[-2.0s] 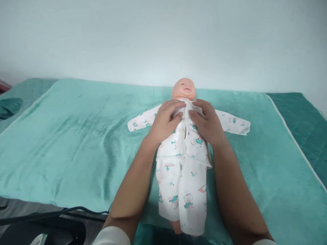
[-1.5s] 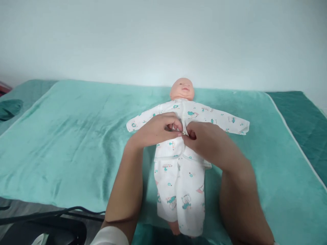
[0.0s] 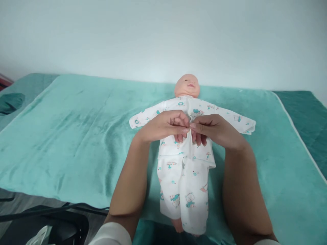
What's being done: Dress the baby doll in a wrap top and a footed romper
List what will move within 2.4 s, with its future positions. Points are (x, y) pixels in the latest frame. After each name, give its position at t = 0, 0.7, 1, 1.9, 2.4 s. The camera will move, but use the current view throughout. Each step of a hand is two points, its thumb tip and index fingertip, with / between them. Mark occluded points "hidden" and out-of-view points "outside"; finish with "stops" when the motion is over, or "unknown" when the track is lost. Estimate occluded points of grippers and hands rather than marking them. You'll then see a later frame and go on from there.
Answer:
left hand: (193, 131)/(187, 129) (191, 133)/(186, 130) (190, 133)/(185, 130) (187, 133)/(182, 129) (186, 139)/(185, 134)
right hand: (188, 127)/(194, 139) (190, 120)/(194, 132) (189, 122)/(192, 132) (188, 138)/(188, 131) (188, 130)/(189, 131)

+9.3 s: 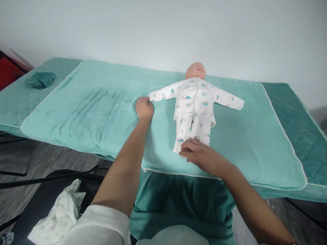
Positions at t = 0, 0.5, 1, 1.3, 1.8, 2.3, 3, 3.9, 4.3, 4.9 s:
baby doll in printed pants: (194, 110) (194, 111) (194, 111) (195, 112) (192, 119) stops
cream footed romper: (60, 215) (60, 215) (60, 215) (60, 215) (60, 215) (60, 215) (41, 234) (160, 154) (226, 110) (252, 126)
left hand: (148, 104)/(151, 100) (148, 104)/(151, 100) (148, 104)/(151, 100) (148, 104)/(151, 100) (148, 104)/(151, 100) (147, 104)/(150, 100) (76, 183)/(68, 181) unknown
right hand: (189, 159)/(182, 157) (185, 160)/(180, 154) (193, 159)/(190, 156) (198, 160)/(198, 154) (208, 162)/(206, 161) (218, 114)/(216, 115) (211, 120)/(209, 121) (189, 162)/(198, 115) (232, 126)/(246, 101) (251, 109)/(258, 98)

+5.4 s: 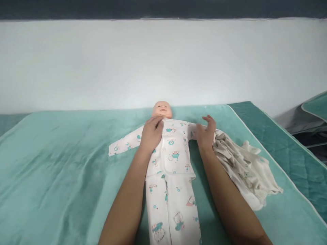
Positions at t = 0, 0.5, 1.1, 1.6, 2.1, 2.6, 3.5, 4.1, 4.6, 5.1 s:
white printed wrap top: (170, 148) (169, 148) (169, 147) (168, 148) (168, 148) (168, 148) (163, 148) stops
left hand: (161, 122)/(166, 119) (162, 122)/(167, 119) (162, 122)/(165, 120) (162, 122)/(166, 119) (163, 123)/(168, 120) (162, 122)/(166, 122) (162, 137)/(164, 133) (163, 135)/(165, 132) (163, 135)/(164, 134) (162, 135)/(164, 135)
right hand: (199, 125)/(202, 118) (175, 127)/(172, 122) (169, 121)/(165, 124) (169, 122)/(165, 123) (170, 122)/(165, 117) (171, 122)/(168, 118) (171, 140)/(165, 137) stops

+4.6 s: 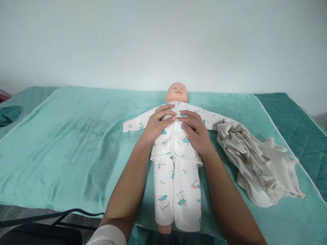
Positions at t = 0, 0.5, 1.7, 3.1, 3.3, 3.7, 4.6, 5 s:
left hand: (176, 118)/(177, 117) (175, 118)/(177, 118) (176, 117)/(177, 121) (174, 134)/(173, 135) (175, 134)/(173, 136) (175, 137)/(174, 137) (177, 137)/(172, 134) (150, 119)/(147, 120)
right hand: (184, 124)/(177, 121) (184, 124)/(177, 121) (184, 124)/(181, 121) (177, 134)/(178, 135) (177, 134)/(178, 135) (177, 133)/(178, 135) (174, 134)/(177, 135) (208, 118)/(207, 121)

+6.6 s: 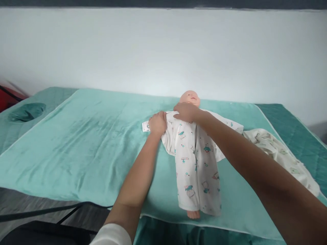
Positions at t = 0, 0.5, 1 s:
baby doll in printed pants: (194, 148) (195, 146) (201, 149)
left hand: (164, 113)/(163, 116) (164, 114)/(164, 116) (158, 116)/(160, 118)
right hand: (177, 116)/(175, 112) (172, 122)/(175, 118) (182, 117)/(180, 112)

